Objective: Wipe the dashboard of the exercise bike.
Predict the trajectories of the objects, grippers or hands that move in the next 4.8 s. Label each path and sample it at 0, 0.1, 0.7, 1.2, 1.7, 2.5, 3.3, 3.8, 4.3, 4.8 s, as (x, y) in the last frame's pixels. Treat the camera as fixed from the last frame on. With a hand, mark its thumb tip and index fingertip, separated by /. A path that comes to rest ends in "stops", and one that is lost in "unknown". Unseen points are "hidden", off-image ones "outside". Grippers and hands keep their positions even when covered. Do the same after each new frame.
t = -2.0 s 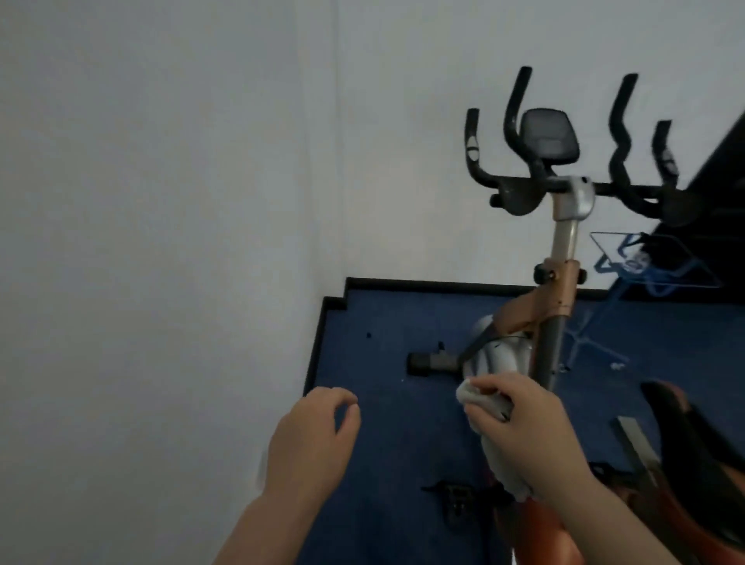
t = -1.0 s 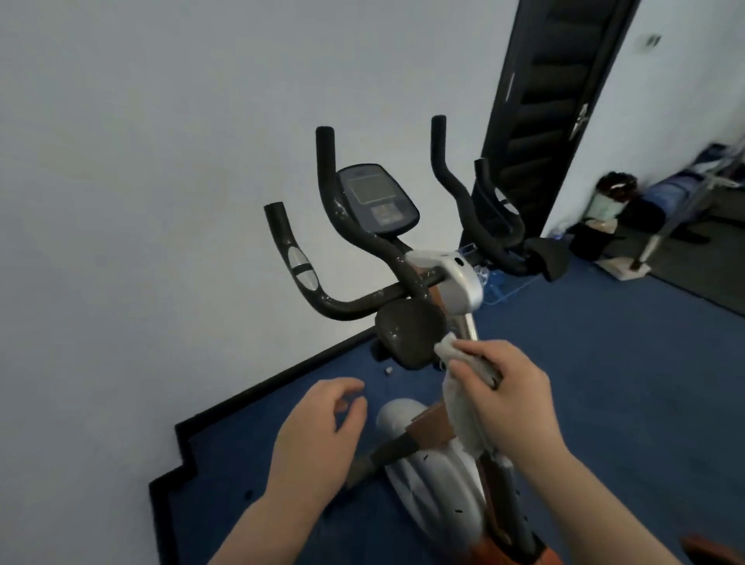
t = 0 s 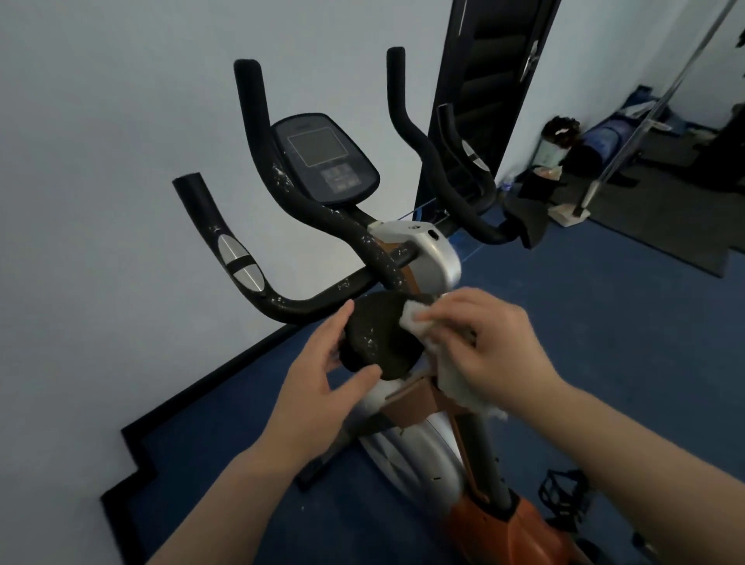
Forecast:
gray cleaning rag: (448, 367) (417, 334) (440, 394) (384, 379) (459, 390) (391, 336) (431, 288) (406, 281) (400, 279) (392, 267)
left hand: (379, 372)/(358, 302) (357, 353)/(355, 304) (347, 346)/(352, 307) (324, 334)/(348, 310) (357, 312)/(359, 294) (357, 295)/(383, 283) (384, 282)/(381, 279) (387, 276)/(367, 261) (407, 286)/(364, 265) (410, 286)/(367, 264)
right hand: (427, 333)/(412, 324) (414, 299)/(400, 284) (427, 376)/(412, 386) (357, 340)/(348, 326) (413, 347)/(393, 338) (399, 351)/(378, 337) (418, 267)/(418, 257) (401, 291)/(398, 283) (398, 286)/(393, 270) (390, 271)/(384, 261)

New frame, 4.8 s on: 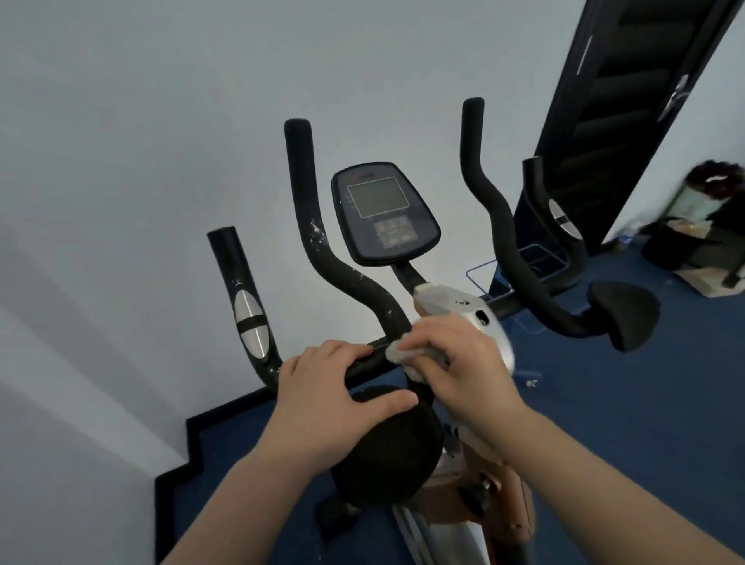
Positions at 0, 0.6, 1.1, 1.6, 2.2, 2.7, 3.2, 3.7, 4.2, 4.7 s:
gray cleaning rag: (413, 355) (377, 280) (371, 295) (351, 276) (327, 210) (364, 229) (324, 117) (320, 175) (323, 162) (336, 231)
left hand: (418, 396)/(385, 345) (422, 397)/(384, 344) (255, 242)/(246, 218) (256, 245)/(249, 225) stops
right hand: (412, 359)/(404, 347) (379, 279)/(372, 277) (361, 303)/(358, 293) (332, 285)/(339, 272) (312, 205)/(318, 199) (352, 191)/(362, 197) (310, 94)/(313, 88) (311, 120)/(308, 118) (306, 161)/(311, 165) (303, 212)/(291, 206)

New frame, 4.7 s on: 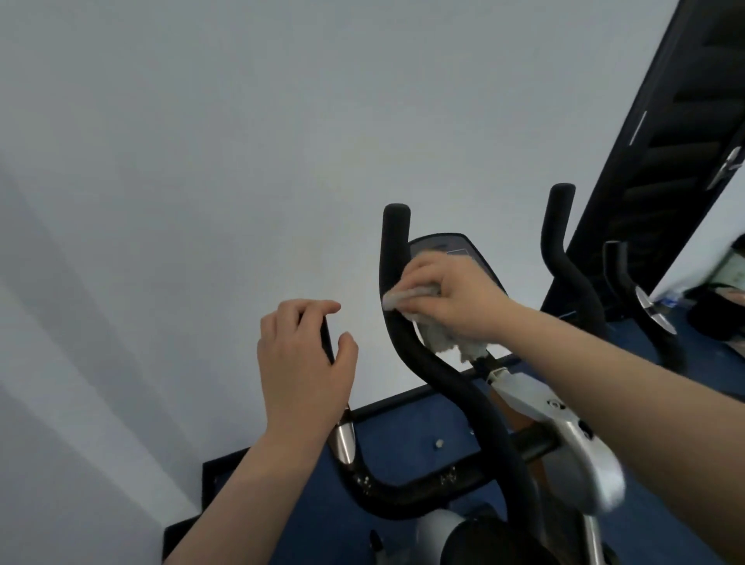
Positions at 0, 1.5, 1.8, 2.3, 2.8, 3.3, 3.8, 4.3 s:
gray cleaning rag: (431, 323) outside (558, 472) (589, 482) (470, 453) (440, 477) (376, 504) (340, 448)
left hand: (342, 334)/(337, 304) (484, 478)/(474, 458) (483, 477)/(474, 461) (481, 506)/(463, 463) (469, 557)/(422, 470) (386, 487)/(373, 426) (305, 361)/(303, 306) (301, 354)/(311, 308)
right hand: (395, 298)/(385, 292) (568, 544)/(559, 530) (542, 445)/(522, 439) (557, 427)/(539, 424) (486, 478)/(463, 462) (450, 496)/(434, 455) (378, 518)/(380, 485) (341, 393)/(347, 386)

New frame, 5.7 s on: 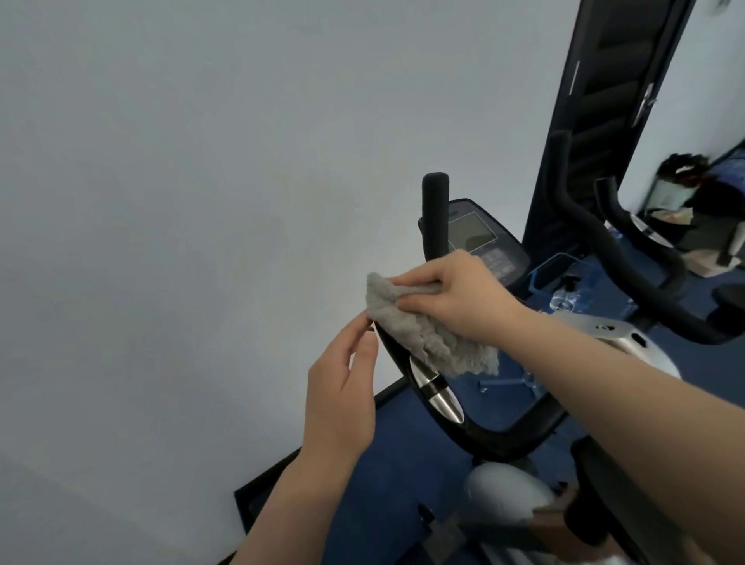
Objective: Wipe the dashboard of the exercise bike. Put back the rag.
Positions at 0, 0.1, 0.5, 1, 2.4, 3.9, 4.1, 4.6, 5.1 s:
gray cleaning rag: (426, 332) (460, 366) (434, 383) (434, 418) (491, 340) (528, 495) outside hidden hidden
left hand: (369, 332)/(385, 304) (367, 334)/(380, 307) (374, 327)/(372, 287) (394, 315)/(396, 277) (484, 404)/(476, 360) (487, 448)/(503, 419) (614, 540)/(640, 510) unknown
right hand: (394, 303)/(388, 294) (412, 324)/(409, 321) (406, 333)/(398, 330) (402, 358)/(419, 376) (475, 307)/(459, 306) (512, 506)/(514, 466) outside unknown

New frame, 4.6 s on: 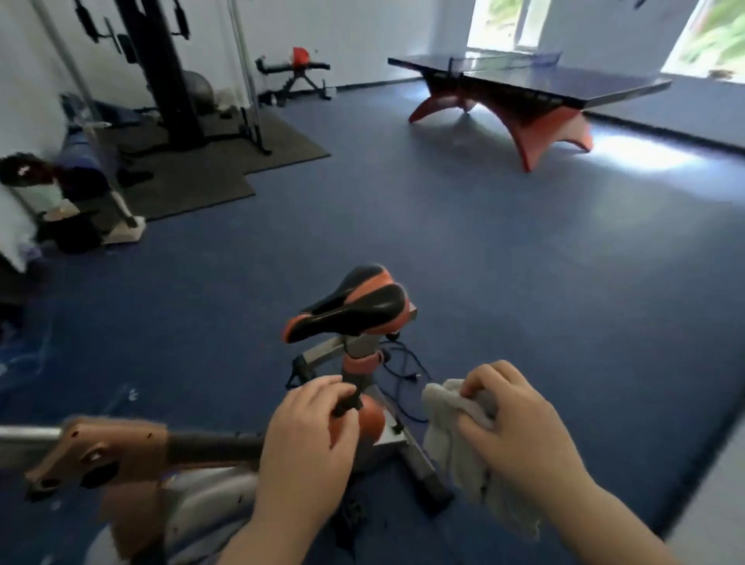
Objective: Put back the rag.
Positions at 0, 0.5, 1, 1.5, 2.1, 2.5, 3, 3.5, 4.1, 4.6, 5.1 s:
gray cleaning rag: (460, 448) (622, 368) (591, 249) (546, 174) (437, 145) (376, 142) (291, 141) (187, 164) (67, 210) (14, 285) (0, 350)
left hand: (349, 410)/(353, 386) (503, 314)/(502, 303) (503, 232)/(499, 228) (490, 169)/(485, 167) (408, 157)/(401, 156) (346, 143)/(339, 142) (275, 148)/(266, 148) (170, 181)/(161, 181) (34, 228)/(23, 233) outside outside
right hand: (453, 413)/(463, 407) (616, 339)/(627, 334) (584, 235)/(590, 231) (538, 164)/(541, 162) (425, 136)/(427, 134) (364, 138)/(366, 135) (277, 138)/(278, 134) (171, 162)/(170, 157) (49, 211)/(46, 206) outside outside

